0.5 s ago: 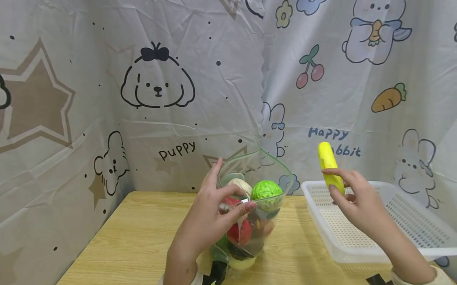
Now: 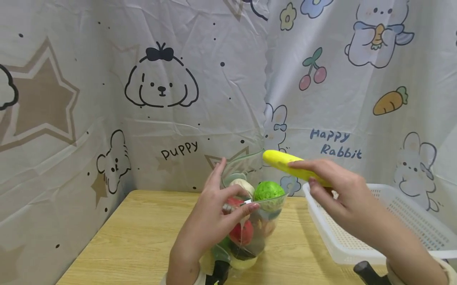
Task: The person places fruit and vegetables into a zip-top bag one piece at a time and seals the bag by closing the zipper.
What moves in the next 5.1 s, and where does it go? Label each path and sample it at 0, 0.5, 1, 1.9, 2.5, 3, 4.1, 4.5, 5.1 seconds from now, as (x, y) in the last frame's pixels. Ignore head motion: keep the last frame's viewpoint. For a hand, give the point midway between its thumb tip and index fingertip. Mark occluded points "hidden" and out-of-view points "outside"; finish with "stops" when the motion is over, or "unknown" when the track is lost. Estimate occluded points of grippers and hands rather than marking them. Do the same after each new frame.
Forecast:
yellow banana: (294, 166) (261, 177) (246, 178) (252, 177) (255, 178) (258, 184) (298, 214) (303, 217) (305, 215)
clear zip-top bag of fruit and vegetables: (251, 215) (251, 214) (250, 215) (255, 213) (251, 215) (245, 217) (272, 228) (276, 228) (281, 229)
left hand: (248, 204) (249, 204) (251, 204) (244, 204) (230, 194) (206, 184) (215, 177) (223, 179) (229, 182)
right hand: (293, 173) (256, 177) (257, 187) (280, 187) (278, 196) (286, 181) (321, 187) (325, 183) (325, 174)

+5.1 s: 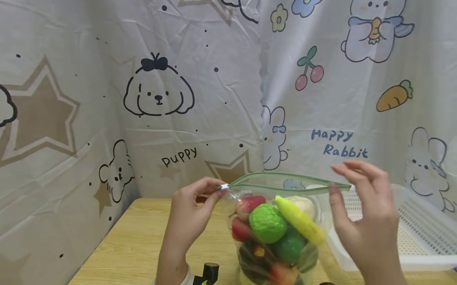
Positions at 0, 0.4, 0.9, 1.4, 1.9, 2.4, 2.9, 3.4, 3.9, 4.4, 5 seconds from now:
yellow banana: (301, 220) (311, 235) (322, 253) (297, 220) (297, 221) (285, 215) (282, 211) (282, 182) (282, 180) (280, 184) hidden
clear zip-top bag of fruit and vegetables: (276, 235) (287, 240) (302, 246) (281, 245) (270, 240) (264, 235) (265, 235) (264, 220) (266, 221) (264, 220) hidden
left hand: (222, 188) (224, 201) (231, 218) (226, 205) (214, 193) (207, 184) (235, 215) (233, 192) (236, 193) (254, 220) unknown
right hand: (318, 176) (236, 208) (238, 217) (269, 200) (311, 189) (320, 185) (278, 228) (281, 196) (290, 191) (272, 209) unknown

